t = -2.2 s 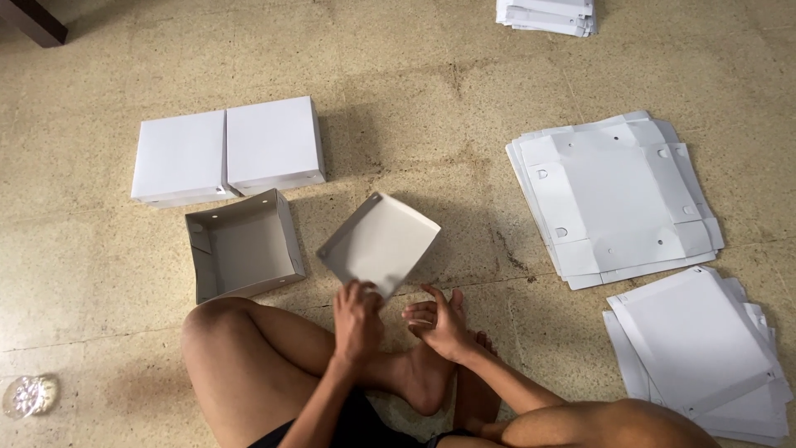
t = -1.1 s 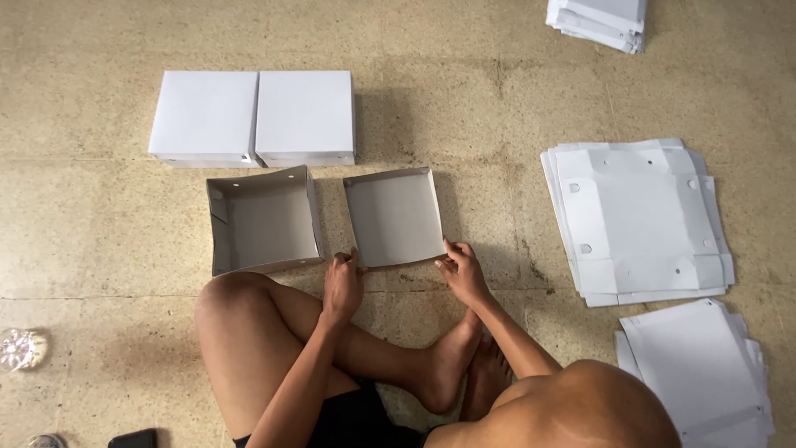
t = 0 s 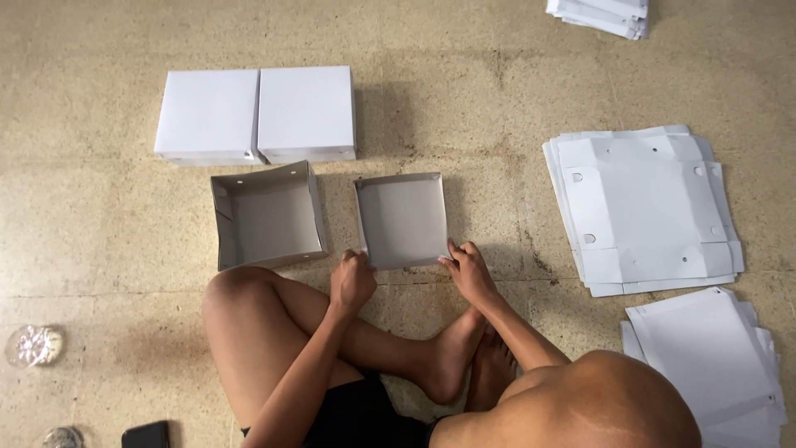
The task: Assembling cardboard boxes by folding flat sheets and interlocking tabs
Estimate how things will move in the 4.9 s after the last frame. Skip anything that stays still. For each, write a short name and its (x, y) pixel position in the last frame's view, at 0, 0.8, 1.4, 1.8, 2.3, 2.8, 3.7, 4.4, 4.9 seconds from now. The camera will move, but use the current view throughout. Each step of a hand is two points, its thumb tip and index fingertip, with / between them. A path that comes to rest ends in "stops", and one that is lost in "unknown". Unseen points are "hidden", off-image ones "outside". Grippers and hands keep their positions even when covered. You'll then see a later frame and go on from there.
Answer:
left hand: (373, 269)/(364, 261) (378, 262)/(335, 241) (383, 266)/(355, 243) (395, 272)/(376, 255) (385, 270)/(376, 259) (378, 266)/(372, 261) (377, 264)/(373, 263) (367, 248)/(345, 238) (388, 259)/(361, 232)
right hand: (442, 259)/(450, 240) (438, 290)/(440, 261) (463, 264)/(469, 234) (450, 267)/(468, 239) (451, 268)/(457, 255) (454, 265)/(457, 255) (458, 264)/(462, 251) (460, 272)/(470, 244) (462, 267)/(465, 246)

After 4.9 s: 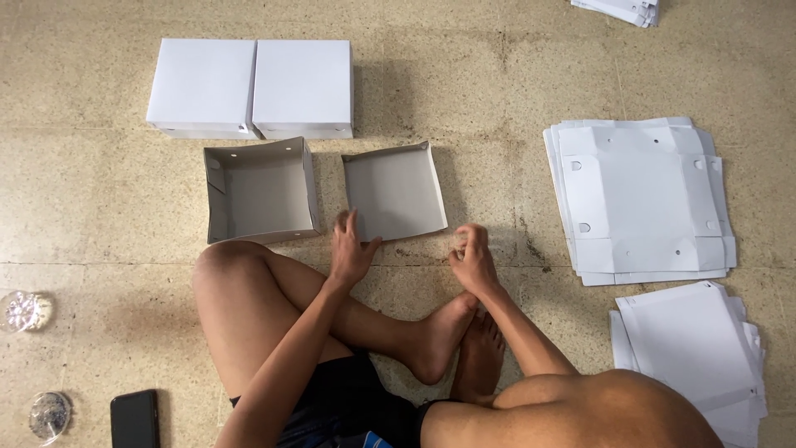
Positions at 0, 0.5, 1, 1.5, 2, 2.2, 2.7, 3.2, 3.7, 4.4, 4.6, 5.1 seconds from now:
shallow cardboard box lid: (394, 193) (407, 208) (408, 207) (410, 206) (409, 206) (407, 206) (407, 209) (409, 208) (410, 206) (395, 186) (401, 185) (412, 201)
left hand: (382, 239)/(355, 211) (381, 251)/(361, 219) (377, 247)/(363, 223) (368, 244)/(364, 221) (371, 246)/(364, 222) (368, 245)/(364, 224) (368, 247)/(365, 227) (372, 245)/(364, 225) (372, 243)/(366, 223) (385, 240)/(355, 205) (385, 249)/(371, 231) (379, 248)/(369, 224)
right hand: (455, 251)/(459, 230) (439, 257)/(450, 228) (441, 252)/(451, 234) (439, 255)/(452, 237) (443, 256)/(454, 241) (444, 252)/(451, 244) (446, 249)/(455, 243) (446, 253)/(449, 244) (447, 249)/(453, 238) (435, 269)/(427, 263) (444, 257)/(446, 251) (444, 254)/(462, 219)

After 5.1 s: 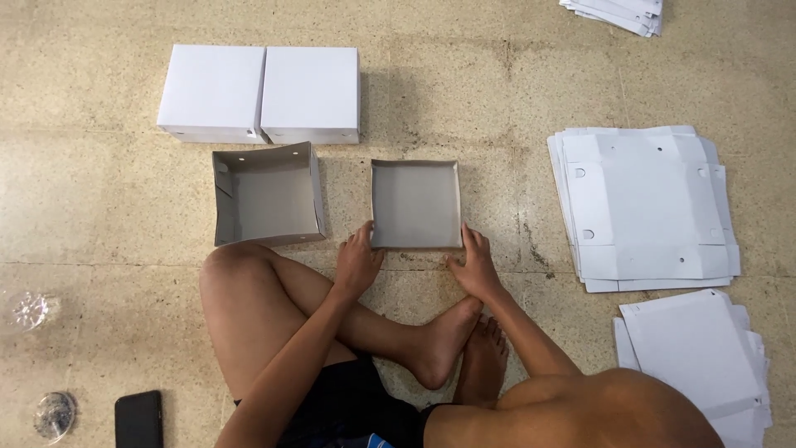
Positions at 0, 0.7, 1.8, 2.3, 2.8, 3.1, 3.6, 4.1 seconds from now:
left hand: (382, 251)/(372, 227) (374, 251)/(371, 241) (394, 260)/(367, 227) (386, 257)/(372, 232) (371, 236)/(343, 218) (386, 247)/(376, 223) (376, 248)/(365, 224) (377, 247)/(371, 236)
right hand: (447, 257)/(465, 223) (454, 250)/(457, 241) (444, 255)/(464, 221) (452, 251)/(461, 235) (460, 256)/(454, 246) (462, 253)/(455, 236) (447, 253)/(468, 217) (448, 255)/(451, 242)

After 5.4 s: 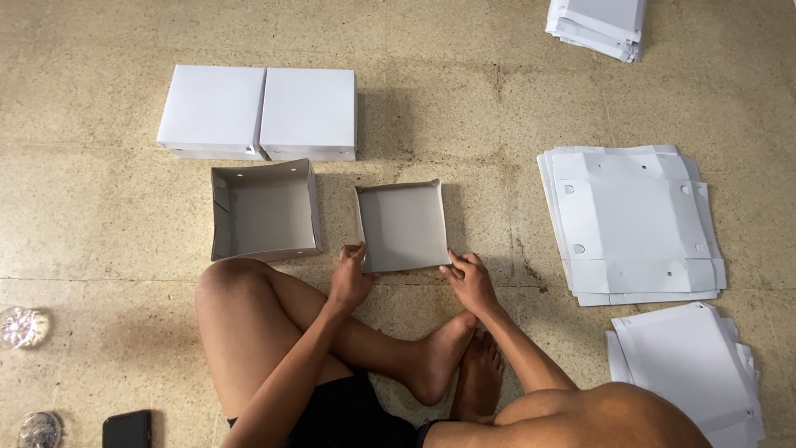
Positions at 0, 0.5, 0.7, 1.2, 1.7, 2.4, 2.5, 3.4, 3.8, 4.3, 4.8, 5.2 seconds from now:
shallow cardboard box lid: (403, 227) (404, 228) (405, 226) (396, 218) (409, 229) (398, 221) (393, 215) (408, 223) (400, 220) (403, 226) (404, 217) (418, 222)
left hand: (378, 275)/(362, 245) (373, 268)/(366, 257) (370, 269)/(367, 258) (371, 254)/(338, 236) (386, 281)/(366, 247) (367, 258)/(345, 229) (369, 256)/(355, 230) (374, 259)/(359, 248) (371, 254)/(334, 231) (364, 254)/(332, 229) (365, 249)/(335, 221) (363, 245)/(365, 238)
right hand: (444, 270)/(450, 252) (445, 268)/(451, 261) (447, 266)/(450, 260) (445, 285)/(436, 291) (442, 269)/(457, 246) (446, 281)/(438, 275) (447, 272)/(442, 265) (445, 272)/(451, 255) (452, 273)/(452, 249) (440, 276)/(460, 231) (438, 273)/(437, 240) (448, 263)/(450, 237)

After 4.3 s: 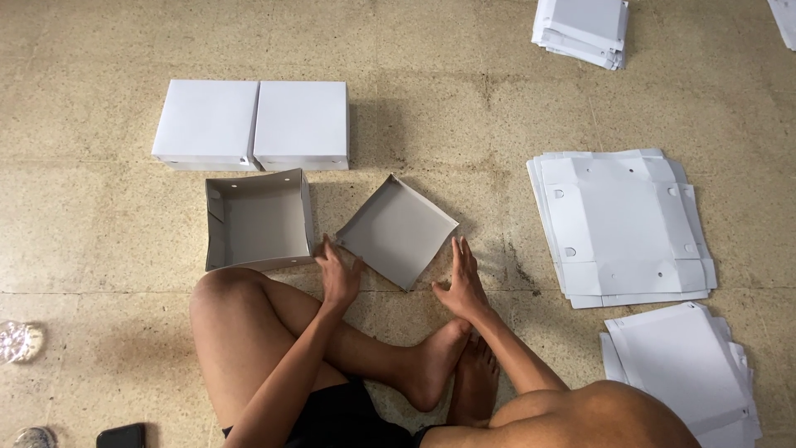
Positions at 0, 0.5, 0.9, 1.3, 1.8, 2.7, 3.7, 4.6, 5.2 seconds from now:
shallow cardboard box lid: (397, 233) (398, 224) (412, 228) (418, 229) (397, 236) (383, 246) (386, 249) (385, 247) (388, 240)
left hand: (359, 261)/(327, 238) (360, 256)/(330, 230) (358, 253)/(360, 245) (380, 278)/(377, 276) (416, 296)/(417, 283) (421, 299)/(420, 283) (424, 286)/(427, 286) (422, 284)/(425, 283) (415, 285)/(422, 284)
right hand: (435, 281)/(452, 235) (433, 277)/(431, 245) (442, 268)/(443, 242) (429, 272)/(429, 270) (418, 284)/(428, 273) (428, 291)/(426, 291) (427, 289)/(428, 293) (427, 290)/(427, 288) (429, 294)/(427, 285)

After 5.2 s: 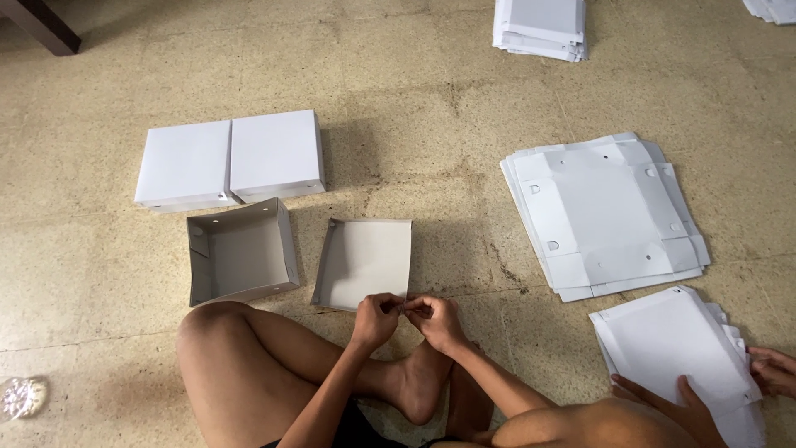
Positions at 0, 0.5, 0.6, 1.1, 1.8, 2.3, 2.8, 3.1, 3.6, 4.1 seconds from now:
shallow cardboard box lid: (363, 265) (365, 267) (367, 265) (367, 261) (370, 244) (379, 253) (379, 253) (381, 254) (386, 250) (386, 243)
left hand: (395, 307)/(402, 305) (397, 311)/(397, 308) (398, 310)/(400, 310) (404, 309)/(403, 312) (351, 304)/(351, 300) (338, 312)/(347, 317) (352, 299)/(342, 286) (357, 302)/(345, 286) (352, 295)/(341, 276) (347, 286)/(342, 277)
right hand: (408, 315)/(405, 307) (408, 315)/(415, 284) (408, 313)/(413, 284) (413, 316)/(414, 289) (421, 298)/(444, 253) (421, 292)/(427, 260) (423, 292)/(425, 279) (424, 291)/(429, 277) (425, 293)/(437, 270) (429, 289)/(429, 277)

